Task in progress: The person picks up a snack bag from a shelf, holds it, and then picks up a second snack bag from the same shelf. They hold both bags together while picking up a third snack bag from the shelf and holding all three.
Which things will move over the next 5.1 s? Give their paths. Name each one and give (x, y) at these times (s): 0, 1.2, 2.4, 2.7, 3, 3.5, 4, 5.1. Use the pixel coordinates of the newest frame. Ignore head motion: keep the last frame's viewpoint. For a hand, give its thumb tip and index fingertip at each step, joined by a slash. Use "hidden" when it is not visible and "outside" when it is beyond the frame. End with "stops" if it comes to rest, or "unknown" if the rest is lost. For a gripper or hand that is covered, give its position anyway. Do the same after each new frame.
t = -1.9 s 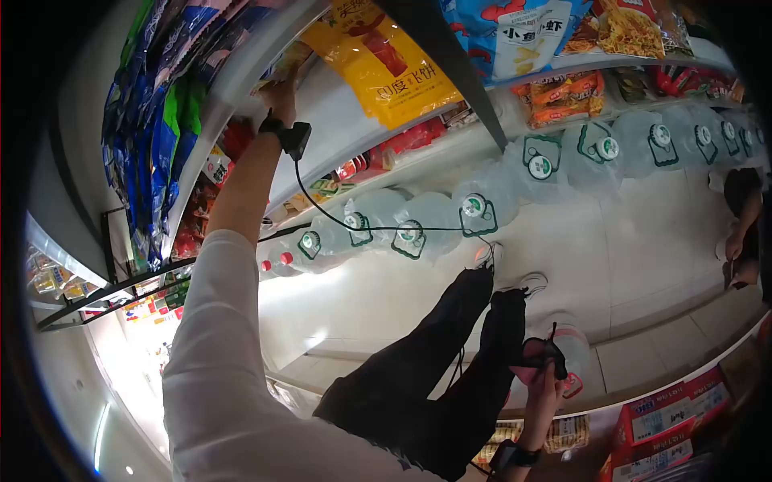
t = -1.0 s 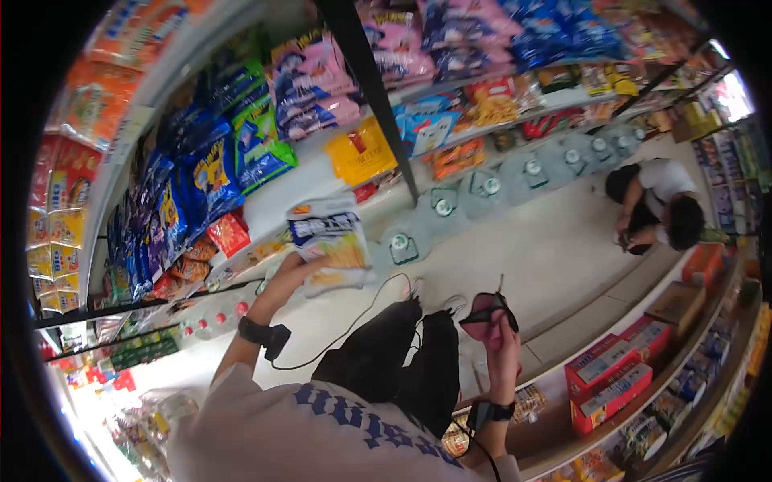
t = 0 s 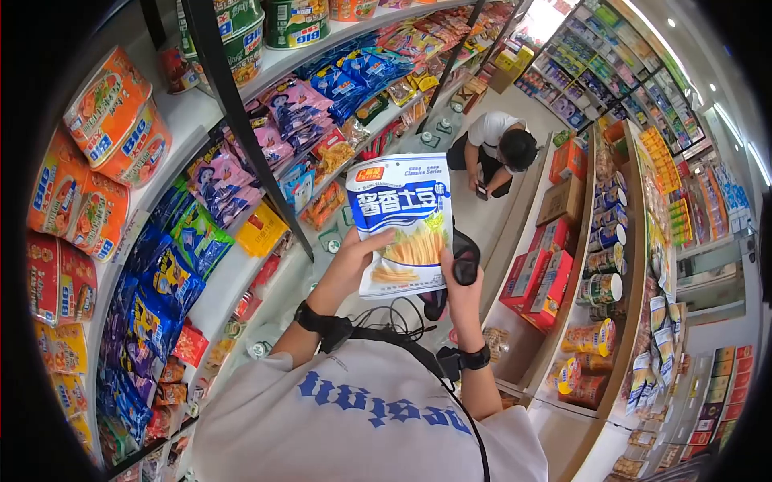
pink and black cloth: (462, 259) (555, 246) (590, 241) (579, 197) (580, 194) (605, 241) (666, 337) (513, 236)
white and blue potato snack bag: (402, 227) (532, 241) (572, 207) (570, 179) (567, 177) (601, 202) (685, 339) hidden
left hand: (389, 231)/(393, 212) (526, 225)/(522, 230) (560, 185)/(556, 185) (561, 176)/(556, 186) (567, 174)/(569, 188) (595, 186)/(591, 198) (596, 192)/(592, 195) (327, 219)/(337, 219)
right hand: (444, 253)/(445, 258) (567, 238)/(547, 233) (585, 227)/(583, 236) (572, 200)/(589, 194) (573, 198)/(589, 192) (606, 230)/(607, 230) (672, 342)/(673, 339) (511, 230)/(509, 226)

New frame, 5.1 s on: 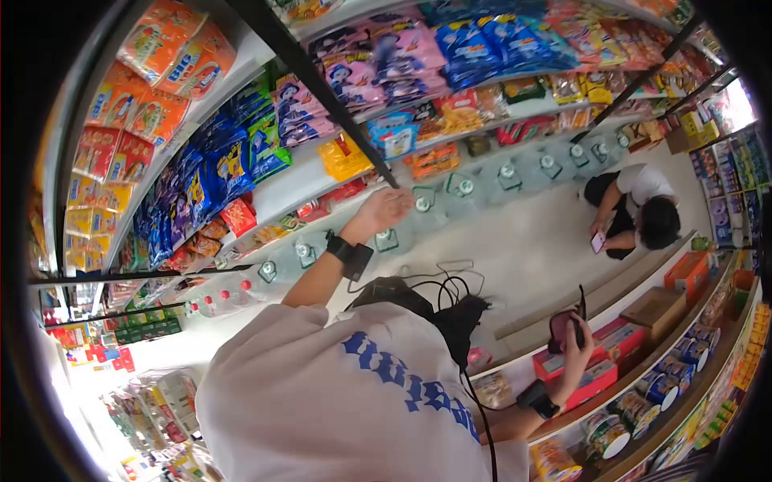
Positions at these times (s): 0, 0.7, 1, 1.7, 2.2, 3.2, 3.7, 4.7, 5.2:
pink and black cloth: (566, 330) (451, 297) (436, 299) (437, 293) (444, 294) (542, 438) (590, 445) (640, 384) (637, 371)
white and blue potato snack bag: hidden (281, 147) (273, 143) (287, 173) (328, 217) (536, 379) (616, 448) (646, 379) (650, 327)
left hand: (394, 185)/(407, 190) (304, 158)/(296, 156) (302, 133)/(298, 131) (291, 183)/(280, 175) (307, 238)/(317, 226) (520, 349)/(536, 338) (621, 402)/(622, 401) (628, 365)/(627, 368) (639, 329)/(630, 338)
right hand: (569, 323)/(571, 316) (444, 299)/(450, 299) (433, 300)/(439, 296) (432, 294)/(443, 291) (444, 301)/(452, 291) (523, 429)/(532, 421) (589, 447)/(601, 435) (636, 379)/(648, 382) (640, 380)/(632, 370)

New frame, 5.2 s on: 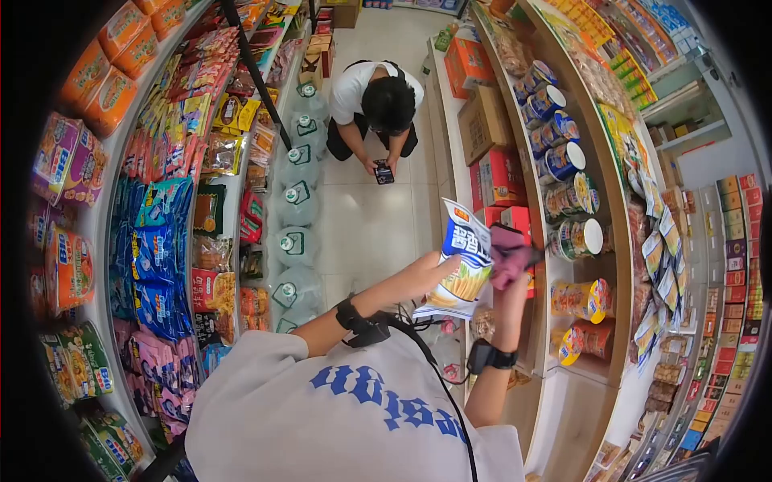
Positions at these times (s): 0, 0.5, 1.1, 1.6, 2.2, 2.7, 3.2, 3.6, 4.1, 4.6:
pink and black cloth: (510, 254) (515, 307) (505, 269) (536, 279) (496, 274) (549, 228) (614, 262) (655, 285) (637, 230) (506, 210)
white and blue potato snack bag: (458, 263) (510, 264) (516, 250) (492, 255) (486, 217) (459, 170) (602, 200) (677, 251) hidden hidden
left hand: (459, 260)/(468, 260) (494, 252)/(500, 244) (511, 270)/(508, 237) (482, 246)/(489, 238) (459, 263)/(439, 215) (463, 184)/(460, 176) (583, 199)/(583, 195) (606, 219)/(601, 217) (523, 199)/(519, 202) (304, 370)/(311, 356)
right hand: (522, 254)/(506, 260) (516, 289)/(511, 289) (475, 296)/(517, 256) (548, 267)/(531, 261) (469, 270)/(492, 256) (542, 229)/(540, 228) (618, 245)/(613, 234) (664, 279)/(658, 282) (644, 238)/(646, 229) (527, 206)/(507, 198)

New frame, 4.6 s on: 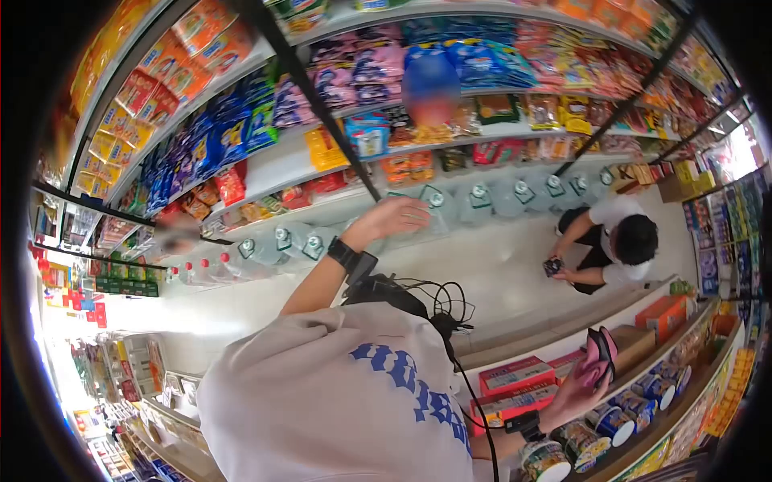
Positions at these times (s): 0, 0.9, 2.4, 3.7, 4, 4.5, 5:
pink and black cloth: (598, 359) (376, 295) (308, 255) (398, 440) (431, 450) (464, 404) (512, 364)
white and blue potato snack bag: hidden (275, 133) (296, 193) (427, 425) (433, 436) (505, 395) (545, 334)
left hand: (413, 201)/(425, 208) (272, 140)/(264, 144) (287, 177)/(309, 171) (392, 441)/(428, 422) (419, 449)/(434, 438) (503, 390)/(507, 394) (555, 312)/(551, 332)
right hand: (608, 374)/(608, 357) (381, 297)/(383, 294) (302, 246)/(312, 244) (385, 431)/(410, 433) (412, 442)/(448, 458) (438, 388)/(476, 411) (507, 361)/(511, 356)

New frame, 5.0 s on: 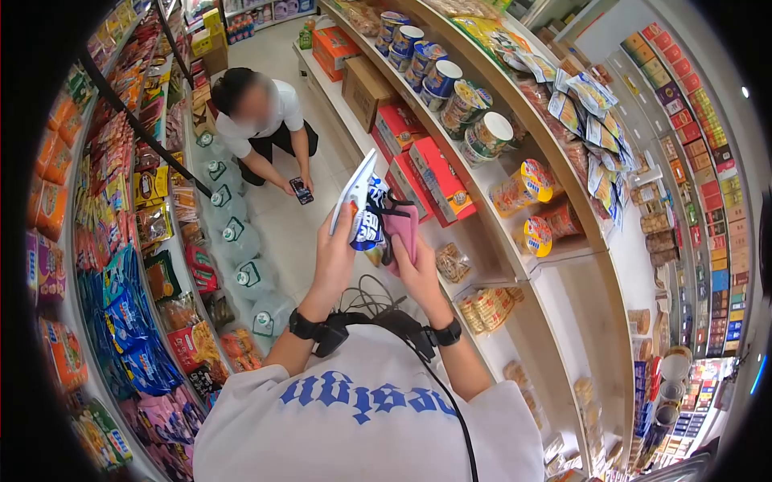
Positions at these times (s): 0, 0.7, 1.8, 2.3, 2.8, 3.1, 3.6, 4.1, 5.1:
pink and black cloth: (399, 229) (421, 236) (447, 216) (416, 236) (418, 244) (409, 252) (414, 269) (525, 251) (617, 253)
white and blue potato snack bag: (363, 207) (366, 246) (352, 219) (360, 220) (363, 224) (349, 213) (386, 224) (279, 184) (334, 231)
left hand: (340, 205)/(360, 200) (326, 205)/(333, 203) (341, 227)/(349, 219) (345, 234)/(354, 225) (345, 236)/(357, 231) (347, 240)/(353, 224) (362, 245)/(375, 244) (282, 203)/(284, 195) (338, 248)/(335, 240)
right hand: (398, 236)/(391, 231) (402, 245)/(398, 238) (436, 212)/(426, 220) (397, 243)/(397, 228) (400, 232)/(401, 217) (387, 243)/(386, 251) (410, 251)/(403, 256) (550, 251)/(549, 242) (607, 174)/(626, 164)

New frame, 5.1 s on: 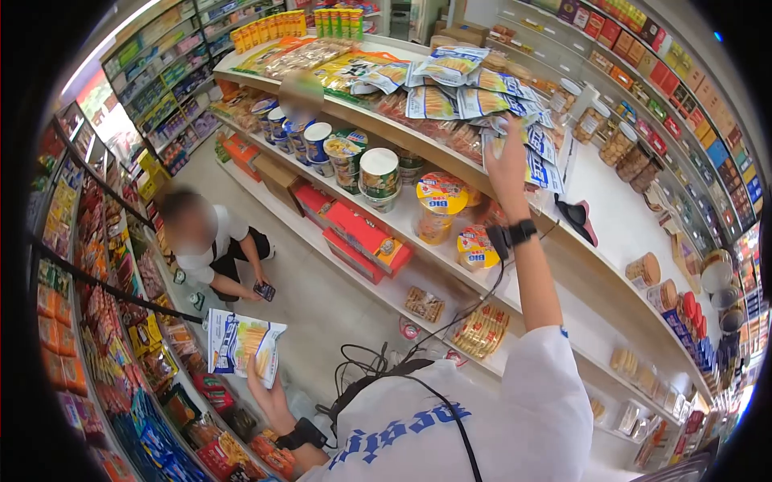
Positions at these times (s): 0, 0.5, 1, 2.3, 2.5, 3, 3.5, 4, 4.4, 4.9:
white and blue potato snack bag: (244, 346) (265, 344) (266, 335) (218, 364) (235, 352) (229, 307) (212, 291) (207, 336) (230, 402) (271, 474)
white and blue potato snack bag: (507, 125) (479, 102) (382, 186) (233, 358) (235, 352) (228, 305) (209, 291) (205, 335) (223, 397) (257, 465)
white and blue potato snack bag: hidden hidden hidden hidden hidden hidden (436, 87) (258, 166) (213, 398) (249, 435)
left hand: (249, 360)/(251, 351) (259, 356)/(267, 345) (250, 344)/(264, 332) (233, 378)/(234, 357) (238, 366)/(239, 349) (228, 316)/(227, 310) (214, 297)/(211, 288) (209, 338)/(207, 329) (219, 403)/(218, 394) (258, 464)/(258, 452)
right hand: (490, 146)/(506, 118) (477, 114)/(470, 101) (419, 163)/(401, 145) (243, 359)/(247, 338) (243, 349)/(251, 337) (365, 132)/(379, 116) (454, 82)/(452, 66) (288, 183)/(291, 168) (237, 396)/(216, 398) (263, 429)/(265, 430)

